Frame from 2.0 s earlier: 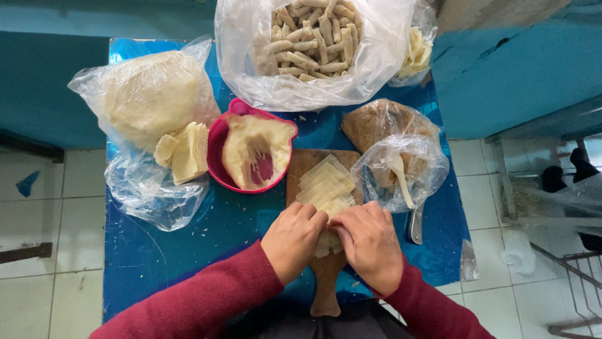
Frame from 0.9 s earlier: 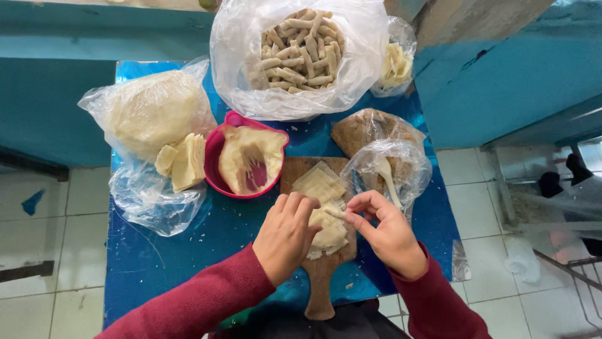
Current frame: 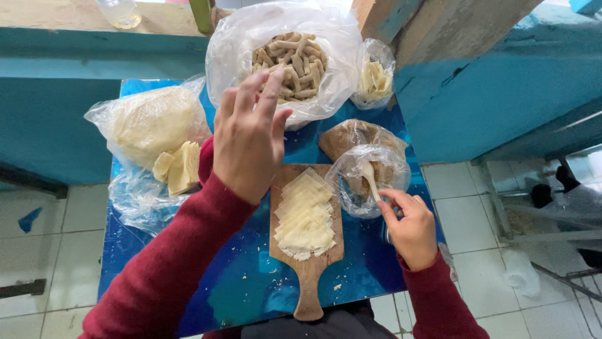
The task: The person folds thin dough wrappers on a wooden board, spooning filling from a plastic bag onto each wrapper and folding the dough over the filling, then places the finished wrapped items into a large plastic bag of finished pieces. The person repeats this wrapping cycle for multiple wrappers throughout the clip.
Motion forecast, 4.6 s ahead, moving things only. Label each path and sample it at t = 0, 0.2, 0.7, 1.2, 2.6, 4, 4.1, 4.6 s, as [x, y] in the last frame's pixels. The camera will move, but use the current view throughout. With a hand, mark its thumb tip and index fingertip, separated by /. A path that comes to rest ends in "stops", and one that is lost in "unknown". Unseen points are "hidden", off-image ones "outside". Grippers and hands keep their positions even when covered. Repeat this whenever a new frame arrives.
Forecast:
white plastic spoon: [371, 179] [371, 179] [378, 163] [381, 167] [322, 238] [364, 187] stops
left hand: [285, 114]/[277, 73] [289, 181]/[286, 164] [290, 236]/[279, 232] [289, 243]/[280, 235] [290, 232]/[290, 219] [299, 244]/[306, 227] [296, 245]/[302, 231] [291, 248]/[300, 229]
right hand: [378, 204]/[382, 192] [372, 201]/[385, 194] [386, 161]/[391, 160] [399, 161]/[391, 162] [342, 254]/[339, 245] [319, 235]/[321, 225] [317, 236]/[317, 225] [309, 228]/[310, 223]

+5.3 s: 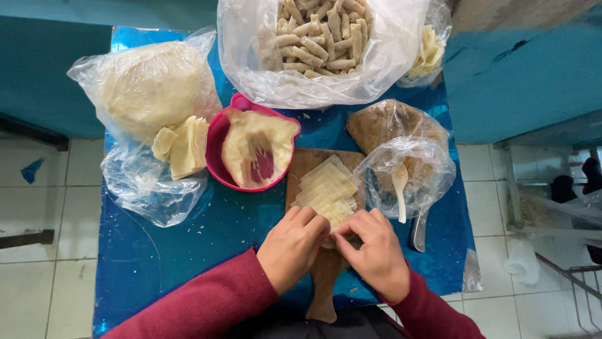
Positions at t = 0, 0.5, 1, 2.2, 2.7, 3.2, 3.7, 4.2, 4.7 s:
thin dough wrapper roll: [330, 236] [331, 236] [331, 227] [325, 221] [329, 218] [326, 218] [321, 212] [341, 220] [363, 248]
left hand: [318, 239]/[323, 232] [317, 246]/[320, 239] [316, 238]/[322, 232] [313, 233]/[317, 225] [312, 235]/[319, 223] [311, 231]/[317, 222] [306, 226]/[314, 206] [328, 234]/[331, 206] [355, 250]/[356, 239]
right hand: [337, 237]/[343, 233] [340, 246]/[335, 232] [343, 232]/[337, 225] [334, 228]/[329, 219] [335, 221]/[334, 211] [335, 225]/[329, 215] [340, 232]/[328, 209] [353, 225]/[359, 208] [431, 232]/[420, 218]

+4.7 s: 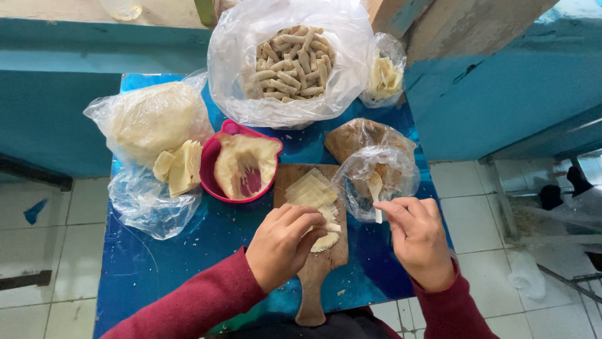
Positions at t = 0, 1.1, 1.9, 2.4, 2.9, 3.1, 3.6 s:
white plastic spoon: [375, 192] [389, 176] [406, 182] [341, 227] [327, 231] [324, 232] [367, 212]
left hand: [323, 232]/[323, 221] [464, 334]/[479, 320] [365, 295]/[369, 276] [289, 240]/[280, 229] [281, 237]/[279, 227] [287, 236]/[284, 227] [292, 232]/[292, 217]
right hand: [390, 217]/[378, 204] [393, 181]/[394, 173] [441, 186]/[430, 181] [367, 226]/[357, 223] [342, 241]/[337, 236] [341, 243]/[337, 238] [397, 213]/[389, 208]

